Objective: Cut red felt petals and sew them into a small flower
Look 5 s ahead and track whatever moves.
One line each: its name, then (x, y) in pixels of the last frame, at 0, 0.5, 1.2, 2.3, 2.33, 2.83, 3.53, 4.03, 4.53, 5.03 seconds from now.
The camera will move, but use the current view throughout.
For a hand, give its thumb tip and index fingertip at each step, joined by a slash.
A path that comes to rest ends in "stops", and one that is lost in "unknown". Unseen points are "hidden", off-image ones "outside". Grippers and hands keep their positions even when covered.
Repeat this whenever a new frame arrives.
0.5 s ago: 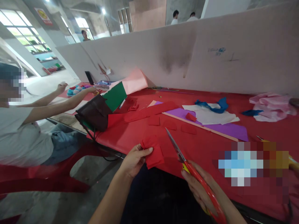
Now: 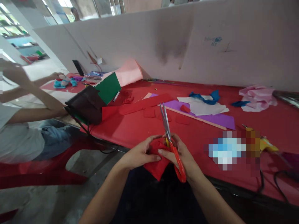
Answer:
scissors with red and yellow handles: (170, 143) (183, 137) (187, 139) (190, 128) (190, 129) (190, 134) (186, 141) (167, 170) (179, 155) (191, 140)
folded red felt piece: (157, 158) (159, 145) (160, 144) (166, 138) (165, 138) (163, 140) (151, 128) (147, 128) (157, 137) (164, 146)
left hand: (161, 158)/(164, 137) (151, 136)/(149, 132) (159, 143)/(157, 140) (170, 133)/(169, 131) (170, 134)/(169, 131) (162, 134)/(164, 133) (153, 128)/(150, 128) (148, 128)/(145, 130) (158, 135)/(156, 136) (159, 139)/(162, 139)
right hand: (160, 151)/(166, 136) (169, 141)/(177, 134) (172, 143)/(181, 135) (175, 132)/(183, 127) (175, 132)/(183, 127) (171, 140)/(181, 130) (175, 145)/(177, 136) (160, 179)/(159, 165) unknown

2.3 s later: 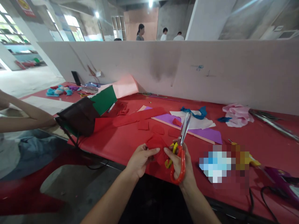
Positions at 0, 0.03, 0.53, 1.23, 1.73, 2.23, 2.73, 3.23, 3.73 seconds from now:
scissors with red and yellow handles: (180, 143) (180, 144) (180, 150) (177, 157) (158, 189) (171, 171) (182, 155) (179, 159) (182, 157)
folded red felt piece: (157, 152) (157, 153) (155, 155) (143, 142) (140, 142) (148, 152) (156, 162) (155, 160) (155, 163)
left hand: (161, 148)/(161, 146) (161, 149)/(160, 146) (154, 149)/(156, 148) (145, 142)/(142, 142) (141, 142)/(138, 144) (150, 150)/(148, 150) (150, 154)/(154, 153) (148, 151)/(154, 149) (148, 150)/(155, 148)
right hand: (166, 147)/(174, 142) (166, 147)/(174, 142) (163, 156)/(172, 144) (166, 161)/(168, 151) (150, 200)/(150, 183) unknown

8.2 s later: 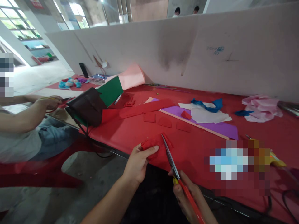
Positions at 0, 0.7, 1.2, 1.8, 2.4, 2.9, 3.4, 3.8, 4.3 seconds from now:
scissors with red and yellow handles: hidden (181, 179) (183, 177) (185, 156) (191, 148) (186, 171) (171, 179) (171, 178) (172, 176)
folded red felt piece: (155, 148) (157, 153) (158, 157) (159, 143) (168, 158) (153, 144) stops
left hand: (160, 146)/(159, 143) (160, 145)/(156, 140) (164, 151)/(164, 149) (164, 140)/(164, 139) (155, 146)/(167, 151) (154, 142)/(153, 143) (156, 144)/(156, 144) (157, 144)/(158, 144) (158, 144)/(159, 145)

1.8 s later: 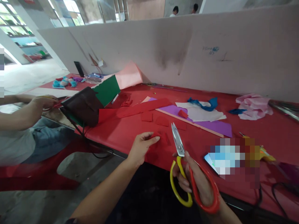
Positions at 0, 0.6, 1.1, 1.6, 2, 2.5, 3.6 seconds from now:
scissors with red and yellow handles: (181, 154) (187, 146) (182, 168) (167, 177) (168, 175) (169, 173) hidden
folded red felt piece: (156, 141) (164, 156) (150, 143) (152, 144) (151, 144) (152, 143) (153, 147)
left hand: (161, 138)/(161, 137) (151, 145)/(164, 150) (151, 141)/(150, 142) (153, 143)/(153, 143) (154, 143)/(155, 143) (154, 143)/(156, 143) (154, 144)/(156, 145)
right hand: (184, 151)/(172, 156) (170, 153)/(177, 140) (175, 174)/(172, 162) (164, 189)/(160, 168) (165, 185)/(161, 168) (165, 183)/(162, 166) unknown

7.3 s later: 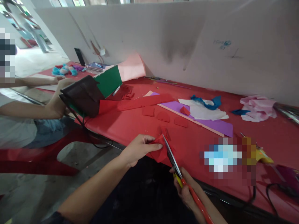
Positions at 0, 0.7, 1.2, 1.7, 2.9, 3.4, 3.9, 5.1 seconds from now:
scissors with red and yellow handles: (180, 175) (180, 166) (179, 161) (177, 156) (177, 165) (178, 164) (177, 161) (177, 156)
folded red felt piece: (160, 149) (158, 142) (152, 134) (153, 136) (151, 142) (150, 141) (149, 140) (152, 135)
left hand: (163, 146)/(164, 148) (162, 141)/(162, 140) (156, 130)/(155, 128) (155, 133)/(154, 132) (153, 140)/(150, 135) (153, 140)/(151, 136) (154, 137)/(152, 134) (150, 134)/(146, 129)
right hand: (182, 182)/(171, 171) (179, 170)/(173, 166) unknown

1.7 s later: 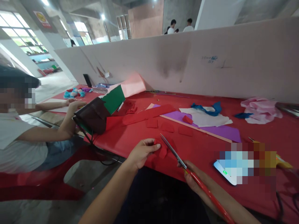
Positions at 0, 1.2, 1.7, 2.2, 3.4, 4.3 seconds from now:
scissors with red and yellow handles: (186, 168) (188, 178) (189, 176) (188, 173) (186, 167) (183, 173)
folded red felt piece: (159, 149) (158, 155) (157, 154) (157, 153) (159, 148) (160, 152)
left hand: (161, 146)/(160, 144) (161, 153)/(157, 148) (160, 153)/(158, 149) (161, 150)/(158, 147) (156, 146)/(153, 142) (157, 152)/(154, 146)
right hand: (183, 174)/(178, 165) (185, 189)/(188, 185) (188, 191)/(184, 175) (185, 183)/(183, 178) (181, 175)/(182, 162) (179, 183)/(180, 167)

